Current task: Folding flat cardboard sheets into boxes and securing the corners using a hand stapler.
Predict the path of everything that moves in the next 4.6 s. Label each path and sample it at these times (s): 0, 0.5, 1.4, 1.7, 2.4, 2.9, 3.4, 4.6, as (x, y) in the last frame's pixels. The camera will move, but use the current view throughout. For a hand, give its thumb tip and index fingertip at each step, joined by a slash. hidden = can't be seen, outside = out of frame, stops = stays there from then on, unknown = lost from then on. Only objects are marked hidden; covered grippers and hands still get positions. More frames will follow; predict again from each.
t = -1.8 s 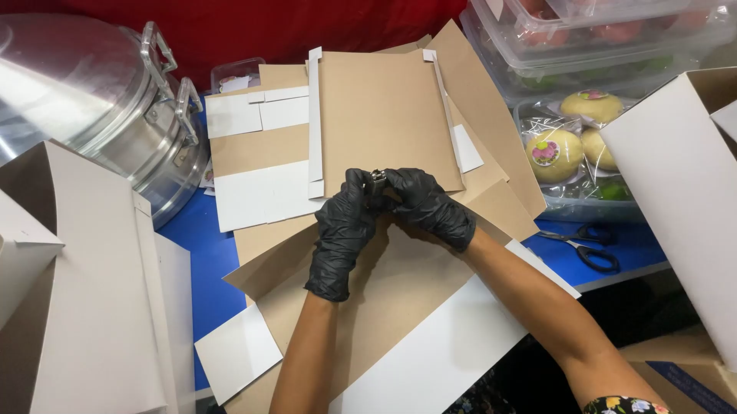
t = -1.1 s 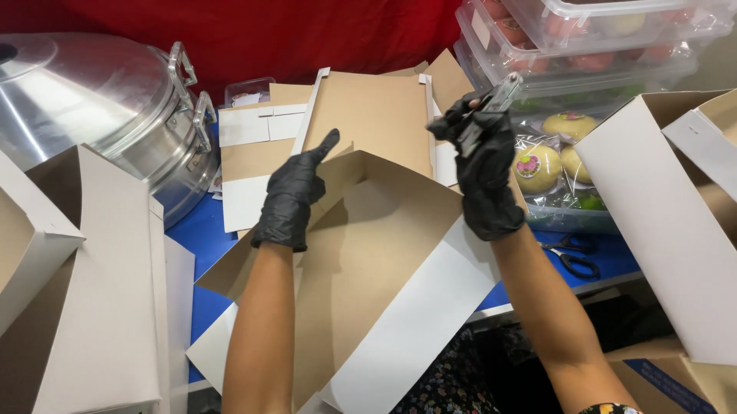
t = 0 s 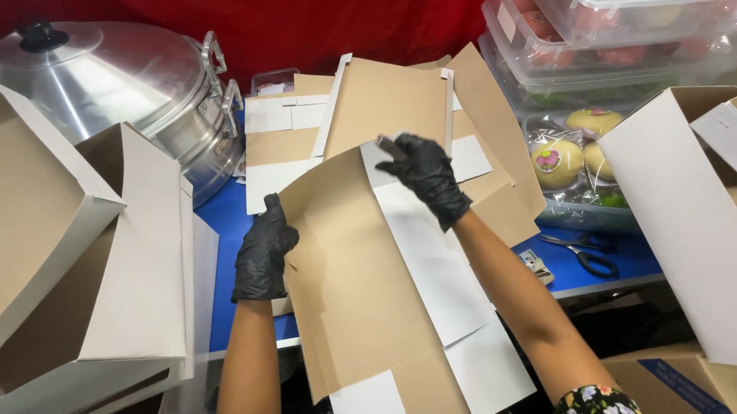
metal hand stapler: (393, 149) (385, 203) (378, 205) (381, 199) (396, 193) (450, 159) (447, 167) (442, 167)
brown and white cardboard box blank: (386, 287) (377, 305) (382, 305) (377, 309) (388, 299) (404, 292) (412, 285) (404, 296)
left hand: (295, 226)/(274, 204) (356, 165)/(358, 139) (364, 164)/(340, 152) (376, 167)/(359, 162) (371, 148)/(361, 153) (404, 156)/(414, 172) (427, 140)/(406, 133) (381, 203)/(370, 211)
right hand: (383, 163)/(394, 151) (374, 195)/(389, 193) (372, 206)/(390, 186) (373, 215)/(389, 192) (380, 217)/(396, 178) (443, 179)/(449, 156) (430, 176)/(438, 160) (443, 188)/(442, 167)

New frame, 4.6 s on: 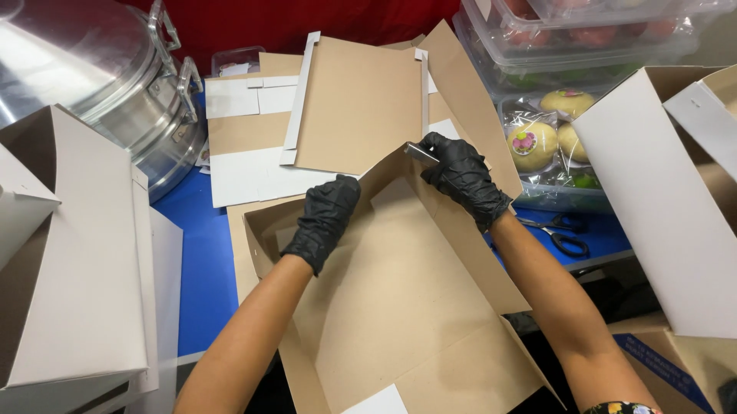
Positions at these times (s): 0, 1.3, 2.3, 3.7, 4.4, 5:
metal hand stapler: (423, 154) (390, 131) (330, 188) (392, 149) (428, 147) (428, 147)
brown and white cardboard box blank: (386, 287) (386, 294) (382, 320) (388, 292) (392, 309) (396, 313)
left hand: (360, 192)/(349, 200) (408, 231)/(377, 199) (366, 229)/(331, 213) (368, 231)/(335, 212) (367, 232)/(333, 216) (365, 226)/(312, 217)
right hand: (424, 175)/(422, 154) (383, 181)/(368, 146) (330, 188)/(339, 185) (390, 176)/(380, 149) (347, 214)/(325, 184) (337, 188)/(329, 182)

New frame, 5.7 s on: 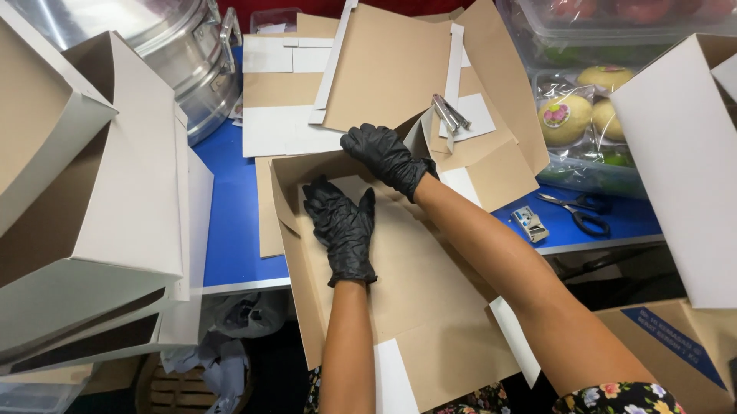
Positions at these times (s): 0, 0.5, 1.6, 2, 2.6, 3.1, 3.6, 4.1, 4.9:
brown and white cardboard box blank: (397, 276) (394, 276) (389, 245) (387, 263) (395, 284) (381, 278) (380, 223) (393, 207) (382, 224)
left hand: (372, 184)/(319, 177) (359, 167)/(337, 151) (365, 107)/(362, 84) (304, 140)/(307, 110) (306, 192)/(318, 171) (287, 177)/(293, 158) (269, 164)/(266, 150) (269, 144)/(261, 145) (255, 156)/(255, 144)
right hand: (356, 151)/(347, 142) (351, 151)/(348, 139) (408, 124)/(392, 87) (346, 133)/(312, 91) (347, 173)/(331, 155) (314, 157)/(298, 140) (268, 140)/(268, 128) (292, 223)/(286, 206) (327, 315)/(307, 304)

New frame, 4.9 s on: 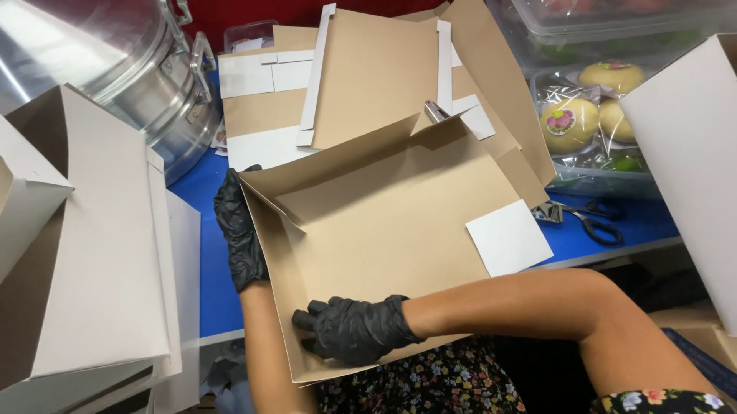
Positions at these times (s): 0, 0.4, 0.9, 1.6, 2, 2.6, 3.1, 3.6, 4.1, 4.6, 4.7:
metal hand stapler: (436, 113) (436, 113) (436, 113) (434, 120) (456, 57) (272, 184) (295, 157) (279, 126) (290, 135) (268, 157) (263, 161)
brown and white cardboard box blank: (380, 247) (379, 256) (383, 257) (388, 260) (386, 258) (375, 254) stops
left hand: (240, 187)/(239, 173) (256, 195)/(253, 182) (250, 183)/(254, 174) (253, 185)/(250, 185) (247, 179)/(249, 177) (246, 172)/(241, 179) (267, 187)/(256, 170) (263, 179)/(260, 167) stops
right hand: (331, 352)/(309, 342) (278, 219)/(235, 175) (285, 174)/(283, 163) (425, 148)/(447, 120) (446, 62)/(451, 61) (284, 169)/(275, 152) (297, 158)/(291, 153) (306, 116)/(296, 113) (312, 119)/(303, 125) (282, 180)/(270, 141) (274, 183)/(264, 149)

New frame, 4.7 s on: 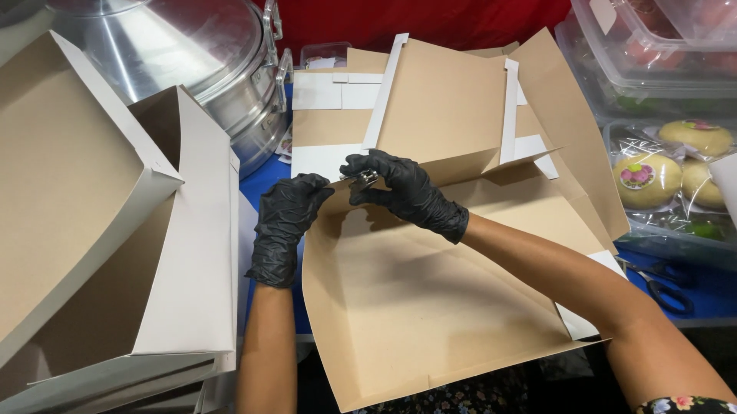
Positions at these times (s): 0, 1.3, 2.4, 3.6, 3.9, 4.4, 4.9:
metal hand stapler: (365, 181) (350, 171) (453, 108) (495, 156) (462, 143) (396, 152) (398, 183)
brown and white cardboard box blank: (438, 282) (443, 288) (435, 297) (401, 288) (413, 272) (453, 288) (445, 305)
left hand: (330, 189)/(326, 181) (364, 202)/(348, 181) (344, 201)/(337, 179) (374, 210)/(366, 191) (377, 174)/(366, 156) (364, 210)/(337, 200) (390, 201)/(344, 176)
right hand: (350, 197)/(348, 165) (341, 193)/(340, 170) (429, 110)/(436, 89) (481, 195)/(487, 163) (455, 181)/(455, 147) (404, 179)/(394, 152) (403, 207)/(395, 182)

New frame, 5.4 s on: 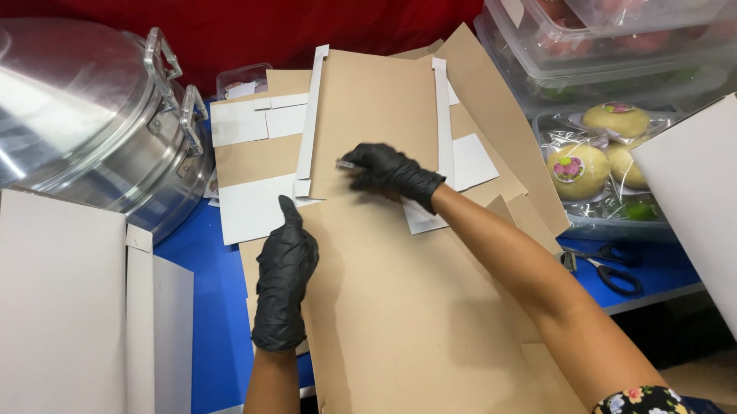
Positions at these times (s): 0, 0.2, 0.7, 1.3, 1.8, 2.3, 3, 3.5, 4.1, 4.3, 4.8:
metal hand stapler: (350, 167) (390, 132) (408, 148) stops
brown and white cardboard box blank: (409, 310) (401, 312) (406, 318) (410, 329) (408, 333) (398, 345) (398, 342) (413, 351) (415, 340) (404, 343) (401, 351)
left hand: (332, 230)/(314, 220) (284, 221)/(282, 216) (257, 223)/(253, 212) (246, 229)/(241, 212) (273, 234)/(256, 210) (257, 241)/(250, 215) (409, 297)/(377, 269) (419, 300)/(376, 262) (412, 295)/(346, 254) (413, 286)/(403, 251) (449, 284)/(445, 250)
right hand: (342, 168)/(340, 159) (382, 151)/(384, 124) (374, 224)/(370, 216) (379, 239)/(368, 232) (430, 200)/(422, 179) (387, 260)/(332, 177) (378, 250)/(352, 194) (371, 243)/(363, 225) (389, 241)/(376, 224) (409, 219)/(419, 214) (428, 230)/(422, 210)

